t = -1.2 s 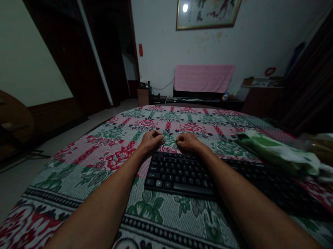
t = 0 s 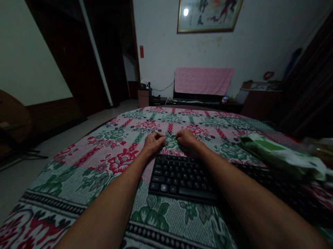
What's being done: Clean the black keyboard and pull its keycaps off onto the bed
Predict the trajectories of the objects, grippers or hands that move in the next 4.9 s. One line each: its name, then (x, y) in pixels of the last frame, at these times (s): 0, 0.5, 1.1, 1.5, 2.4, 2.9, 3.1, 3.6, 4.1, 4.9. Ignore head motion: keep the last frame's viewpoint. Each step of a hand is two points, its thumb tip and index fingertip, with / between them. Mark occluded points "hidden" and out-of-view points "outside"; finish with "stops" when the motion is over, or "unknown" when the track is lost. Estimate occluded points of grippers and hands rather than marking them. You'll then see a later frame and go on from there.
green and white wet wipes pack: (282, 156) (282, 156) (282, 156) (282, 156) (282, 156) (282, 156) (282, 156) (282, 156) (282, 156) (277, 147)
wire keycap puller with black handle: (160, 135) (160, 135) (159, 135) (160, 135) (162, 136) (161, 136) (164, 135) (205, 143) (214, 147) (213, 147)
left hand: (167, 137)/(163, 137) (166, 137)/(163, 137) (166, 137)/(164, 137) (167, 138)/(163, 137) (168, 139)/(164, 138) (169, 139)/(165, 138) (172, 138)/(168, 136) (209, 154)/(206, 152) (219, 153)/(215, 155) (219, 153)/(215, 155)
right hand: (180, 139)/(175, 138) (174, 136)/(171, 135) (176, 144)/(175, 143) (182, 195)/(171, 155) (184, 209)/(172, 157) (190, 173)/(188, 143) (215, 154)/(217, 154) unknown

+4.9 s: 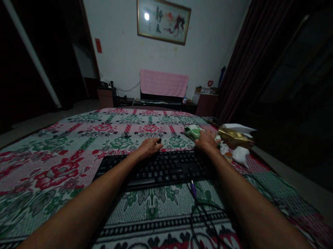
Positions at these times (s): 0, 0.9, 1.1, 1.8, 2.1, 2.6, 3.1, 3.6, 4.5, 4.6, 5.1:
green and white wet wipes pack: (199, 134) (196, 132) (198, 133) (203, 129) stops
wire keycap puller with black handle: (159, 141) (171, 141) (177, 142) (180, 142) (180, 142) (174, 136) (158, 132) (134, 134) (108, 141) stops
left hand: (162, 145)/(161, 148) (173, 145)/(169, 146) (179, 145)/(175, 147) (183, 145)/(180, 149) (183, 145)/(180, 150) (178, 140)/(175, 145) (163, 138)/(160, 142) (139, 140)/(139, 138) (113, 146)/(115, 143) (112, 149)/(115, 145) (113, 151)/(115, 148)
right hand: (198, 139)/(200, 133) (197, 140)/(196, 134) (199, 143)/(196, 134) (197, 134)/(197, 132) (200, 132)/(199, 131) (192, 142)/(190, 137) (177, 150)/(175, 145) (144, 163)/(146, 154) (146, 177)/(145, 153) (142, 179)/(141, 155) (140, 185)/(139, 157)

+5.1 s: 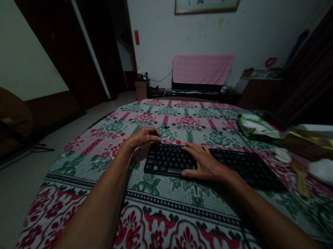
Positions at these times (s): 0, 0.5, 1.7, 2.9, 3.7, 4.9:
right hand: (184, 174)/(182, 149) (183, 180)/(180, 149) stops

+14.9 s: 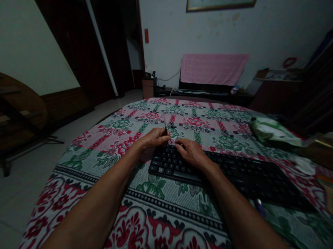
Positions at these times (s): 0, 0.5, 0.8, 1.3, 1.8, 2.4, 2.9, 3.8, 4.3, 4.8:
wire keycap puller with black handle: (166, 129) (172, 134) (170, 135) (173, 144) (170, 143) (170, 140) (173, 139) (173, 136) (173, 135) (170, 136)
left hand: (169, 138)/(169, 139) (170, 143)/(170, 144) (165, 142)/(167, 139) (162, 147)/(161, 151) (163, 149)/(164, 151) (162, 149)/(163, 151) (162, 150)/(165, 151) (170, 150)/(171, 151) (165, 150)/(167, 149) (164, 149)/(166, 150)
right hand: (177, 145)/(173, 144) (174, 138)/(172, 133) (172, 137)/(172, 135) (176, 142)/(174, 139) (172, 142)/(170, 139) (168, 145)/(165, 143) (170, 145)/(168, 141) (170, 142)/(169, 139) (170, 143)/(168, 142) (167, 141)/(167, 141)

